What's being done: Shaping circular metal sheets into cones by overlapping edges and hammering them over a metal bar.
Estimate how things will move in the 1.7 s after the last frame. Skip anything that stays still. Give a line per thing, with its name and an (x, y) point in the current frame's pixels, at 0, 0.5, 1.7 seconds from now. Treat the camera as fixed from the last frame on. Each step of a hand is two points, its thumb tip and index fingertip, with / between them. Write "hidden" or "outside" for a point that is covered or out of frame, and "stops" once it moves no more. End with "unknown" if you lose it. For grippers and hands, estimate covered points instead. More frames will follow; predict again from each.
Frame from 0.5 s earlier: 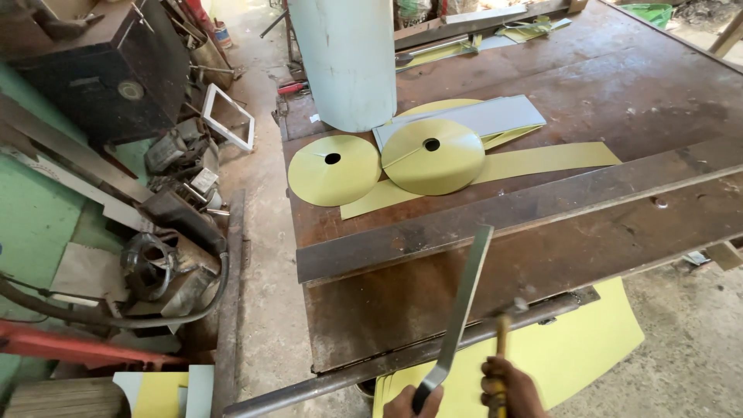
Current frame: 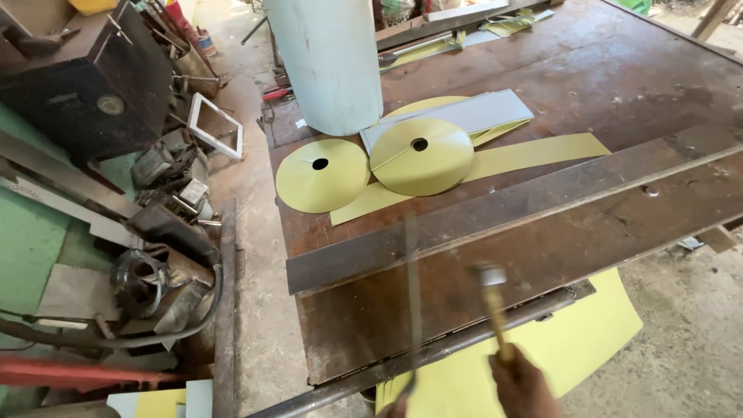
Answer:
flat metal bar with bent handle: (403, 347) (356, 367) (422, 337)
hammer with yellow handle: (498, 323) (538, 363) (486, 324)
right hand: (493, 360)/(498, 356) (543, 406)/(548, 401) (503, 378)/(507, 354)

